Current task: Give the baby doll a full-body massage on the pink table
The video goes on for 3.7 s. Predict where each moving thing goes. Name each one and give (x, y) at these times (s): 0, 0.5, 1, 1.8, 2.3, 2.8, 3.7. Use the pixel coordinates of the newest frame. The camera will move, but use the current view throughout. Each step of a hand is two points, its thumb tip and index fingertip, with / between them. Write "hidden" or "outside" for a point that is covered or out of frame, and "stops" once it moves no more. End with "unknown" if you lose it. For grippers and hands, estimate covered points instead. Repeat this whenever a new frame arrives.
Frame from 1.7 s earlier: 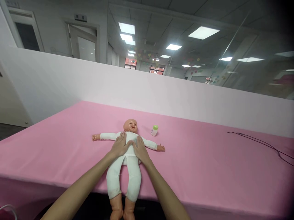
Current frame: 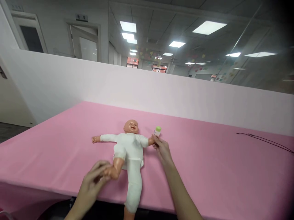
left hand: (109, 173)/(112, 171) (108, 170)/(111, 169) (110, 159)/(113, 158) unknown
right hand: (152, 137)/(151, 139) (155, 134)/(156, 138) (146, 135)/(146, 141) (160, 136)/(161, 138) (147, 135)/(148, 141) (152, 135)/(151, 139) (154, 133)/(153, 137)

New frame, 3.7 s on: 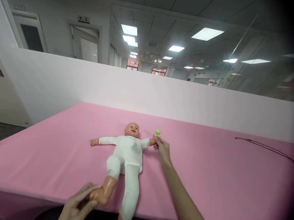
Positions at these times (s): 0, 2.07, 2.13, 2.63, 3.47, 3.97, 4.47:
left hand: (103, 188)/(105, 180) (119, 158)/(121, 154) (119, 156)/(121, 153) unknown
right hand: (154, 136)/(153, 141) (139, 144)/(139, 150) (142, 144)/(141, 149) (161, 143)/(162, 149) (161, 140)/(160, 141) outside/(136, 195) unknown

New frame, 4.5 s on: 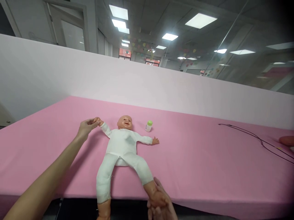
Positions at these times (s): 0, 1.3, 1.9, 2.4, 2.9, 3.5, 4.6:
left hand: (101, 122)/(98, 120) (122, 134)/(123, 131) (110, 125)/(110, 127) (104, 123)/(105, 130) (120, 131)/(119, 133) (104, 122)/(105, 129) (120, 132)/(120, 134)

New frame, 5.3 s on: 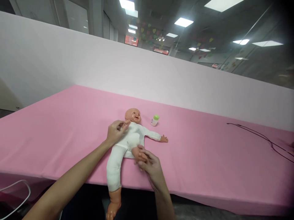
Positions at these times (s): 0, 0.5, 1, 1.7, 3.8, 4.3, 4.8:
baby doll in white outfit: (128, 143) (129, 143) (128, 143) (128, 143) (129, 155) (129, 148) (130, 148)
left hand: (126, 123)/(125, 125) (104, 115)/(99, 111) (103, 118)/(99, 113) (136, 120)/(123, 111) (121, 126)/(121, 131) unknown

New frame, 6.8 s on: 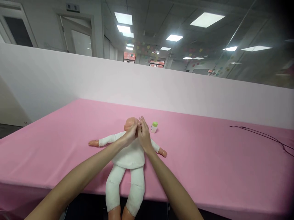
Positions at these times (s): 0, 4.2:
left hand: (139, 121)/(145, 122) (126, 154)/(124, 157)
right hand: (137, 125)/(136, 118) (131, 154)/(129, 153)

